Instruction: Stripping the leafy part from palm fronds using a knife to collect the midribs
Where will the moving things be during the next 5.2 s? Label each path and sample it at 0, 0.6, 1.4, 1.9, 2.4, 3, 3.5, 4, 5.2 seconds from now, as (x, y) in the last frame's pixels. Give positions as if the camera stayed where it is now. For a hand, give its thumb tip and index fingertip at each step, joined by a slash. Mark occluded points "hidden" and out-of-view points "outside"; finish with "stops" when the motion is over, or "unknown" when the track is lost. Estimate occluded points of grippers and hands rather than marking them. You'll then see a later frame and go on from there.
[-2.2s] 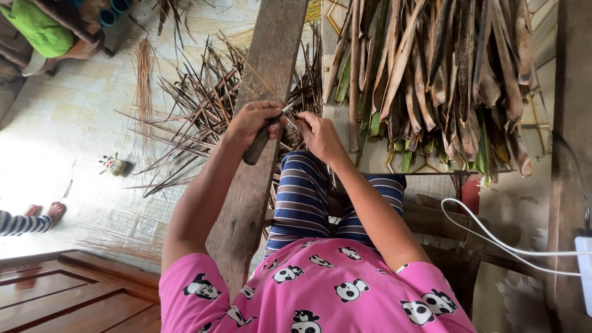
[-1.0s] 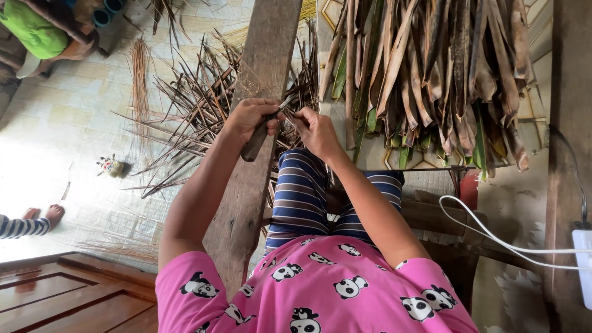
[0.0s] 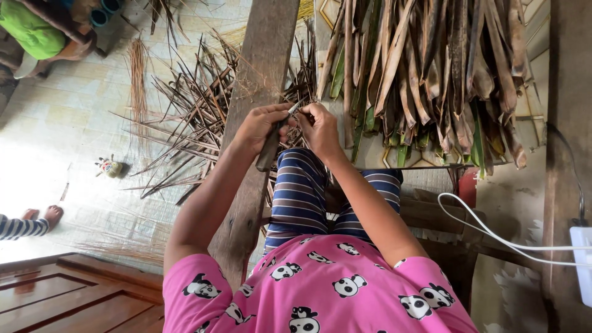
small knife with dark handle: (274, 137) (227, 100) (273, 141) (205, 83) (269, 135) (238, 123) (246, 132) (216, 101) (260, 101)
thin palm midrib: (298, 115) (296, 113) (297, 115) (296, 120) (298, 115) (278, 118) (274, 113) (367, 49) (394, 103)
left hand: (285, 114)/(290, 106) (231, 73)/(236, 71) (287, 117)/(290, 112) (198, 60)/(203, 48) (273, 110)/(276, 106) (252, 98)/(256, 95) (270, 118)/(279, 119) (228, 101)/(235, 91) (263, 73)/(267, 70)
right hand: (298, 114)/(298, 112) (295, 117)/(296, 115) (298, 119)/(300, 116) (295, 119)/(300, 120) (294, 118)/(298, 114) (309, 107)/(301, 103) (311, 57)/(277, 40) (333, 58)/(343, 65) (317, 94)/(314, 96)

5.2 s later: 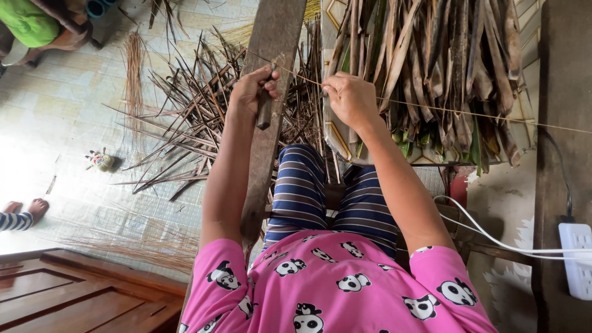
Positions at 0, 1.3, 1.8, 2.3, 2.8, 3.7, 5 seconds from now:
small knife with dark handle: (266, 95) (217, 88) (274, 98) (277, 96) (249, 87) (269, 100) (269, 102)
thin palm midrib: (398, 102) (425, 105) (411, 109) (410, 107) (410, 112) (407, 115) (408, 117)
left hand: (271, 67)/(274, 65) (219, 64)/(225, 57) (277, 68)/(284, 59) (280, 66)/(285, 60) (250, 62)/(246, 49) (274, 72)/(277, 66) (275, 72)/(278, 67)
right hand: (325, 90)/(322, 92) (348, 79)/(345, 86) (329, 75)/(327, 80) (329, 76)/(327, 81) (326, 87)/(323, 91) (325, 86)/(321, 87) (325, 87)/(321, 86)

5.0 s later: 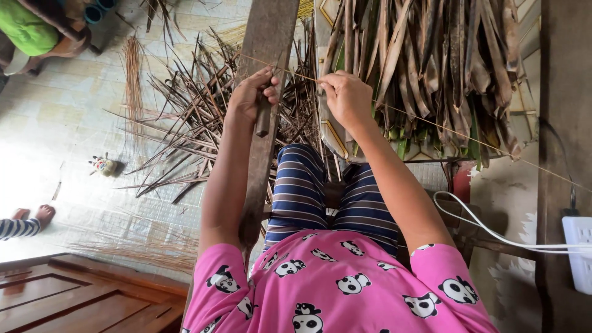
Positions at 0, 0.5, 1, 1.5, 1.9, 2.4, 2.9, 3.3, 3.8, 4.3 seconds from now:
small knife with dark handle: (265, 103) (233, 91) (273, 108) (242, 91) (215, 87) (272, 110) (257, 102) (204, 90) (270, 108) (214, 89)
thin palm midrib: (407, 114) (407, 116) (409, 117) (414, 120) (419, 121) (416, 120) (416, 120) (421, 122) (416, 122) (422, 123)
left hand: (271, 73)/(274, 67) (228, 64)/(227, 55) (277, 78)/(281, 70) (238, 62)/(240, 55) (205, 60)/(206, 50) (278, 79)/(281, 74) (262, 71)/(264, 66) (196, 69)/(198, 63) (275, 77)/(277, 69) (203, 64)/(206, 61)
right hand: (321, 86)/(318, 85) (325, 89)/(321, 94) (321, 87)/(316, 87) (322, 95)/(317, 97) (336, 93)/(333, 98) (324, 90)/(320, 88) (324, 93)/(319, 94) (340, 92)/(337, 93) (325, 91)/(321, 91) (344, 94)/(338, 94)

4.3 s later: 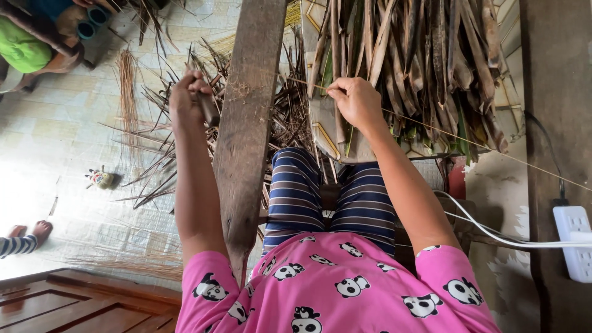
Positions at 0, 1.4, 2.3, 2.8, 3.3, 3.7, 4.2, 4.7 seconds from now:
small knife with dark handle: (204, 96) (265, 115) (236, 120) (242, 111) (201, 101) (207, 116) (215, 112) (122, 262)
thin palm midrib: (407, 118) (398, 117) (400, 111) (406, 113) (406, 117) (401, 116) (395, 106) (81, 182)
left hand: (192, 72)/(195, 69) (270, 86)/(273, 79) (238, 86)/(241, 86) (243, 83)/(245, 80) (197, 80)/(202, 81) (216, 97)/(204, 83) (232, 110)/(226, 106) (124, 242)/(116, 256)
right hand: (331, 95)/(325, 94) (309, 93)/(303, 93) (321, 91)/(317, 90) (316, 97)/(312, 98) (325, 97)/(323, 99) (314, 100)/(311, 101) (303, 98)/(302, 102) (320, 74)/(319, 70)

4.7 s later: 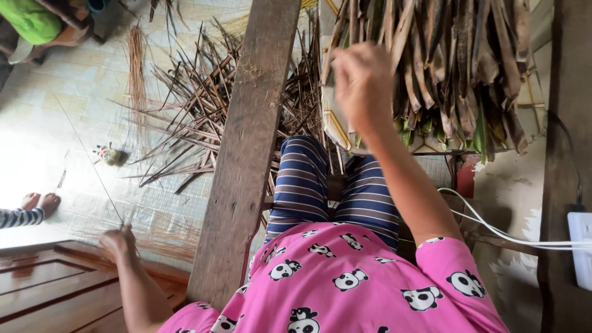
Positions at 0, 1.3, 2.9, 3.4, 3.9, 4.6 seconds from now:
small knife with dark handle: (128, 240) (171, 267) hidden (192, 251) (174, 195) (205, 108)
left hand: (130, 221)/(122, 235) (172, 247)/(178, 263) unknown
right hand: (337, 61)/(336, 56) (217, 157)/(214, 122) (234, 134)/(235, 100) (282, 70)/(292, 55) (369, 53)/(370, 52) (396, 40)/(394, 36)

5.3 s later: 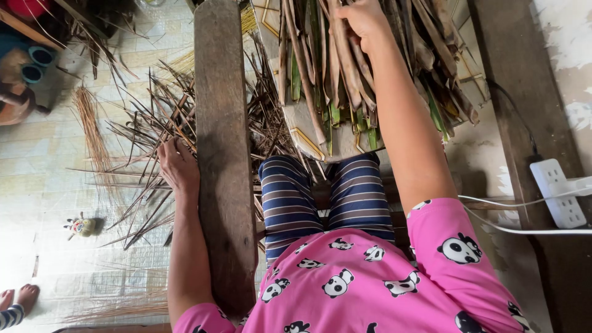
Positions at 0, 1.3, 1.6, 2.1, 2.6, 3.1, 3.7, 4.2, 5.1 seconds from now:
small knife with dark handle: hidden hidden hidden (228, 168) (201, 159) (211, 160) (259, 182) (262, 181) (246, 170)
long dried brown palm leaflet: (340, 32) (323, 63) (257, 68) (156, 95) (150, 105) (172, 101) (200, 85) (200, 88) (157, 106)
left hand: (178, 142)/(177, 140) (181, 142)/(179, 140) (209, 130)/(212, 125) (224, 135)/(231, 139) (193, 120)/(197, 130) (204, 132)/(210, 131) (256, 159)/(262, 148) (260, 158)/(265, 146) (248, 145)/(248, 139)
right hand: (337, 14)/(340, 8) (312, 85)/(311, 79) (286, 120)/(281, 117) (261, 159)/(251, 154) (294, 173)/(298, 171) (291, 151)/(295, 160) (272, 131)/(282, 147) (274, 132)/(283, 145) (282, 151)/(282, 154)

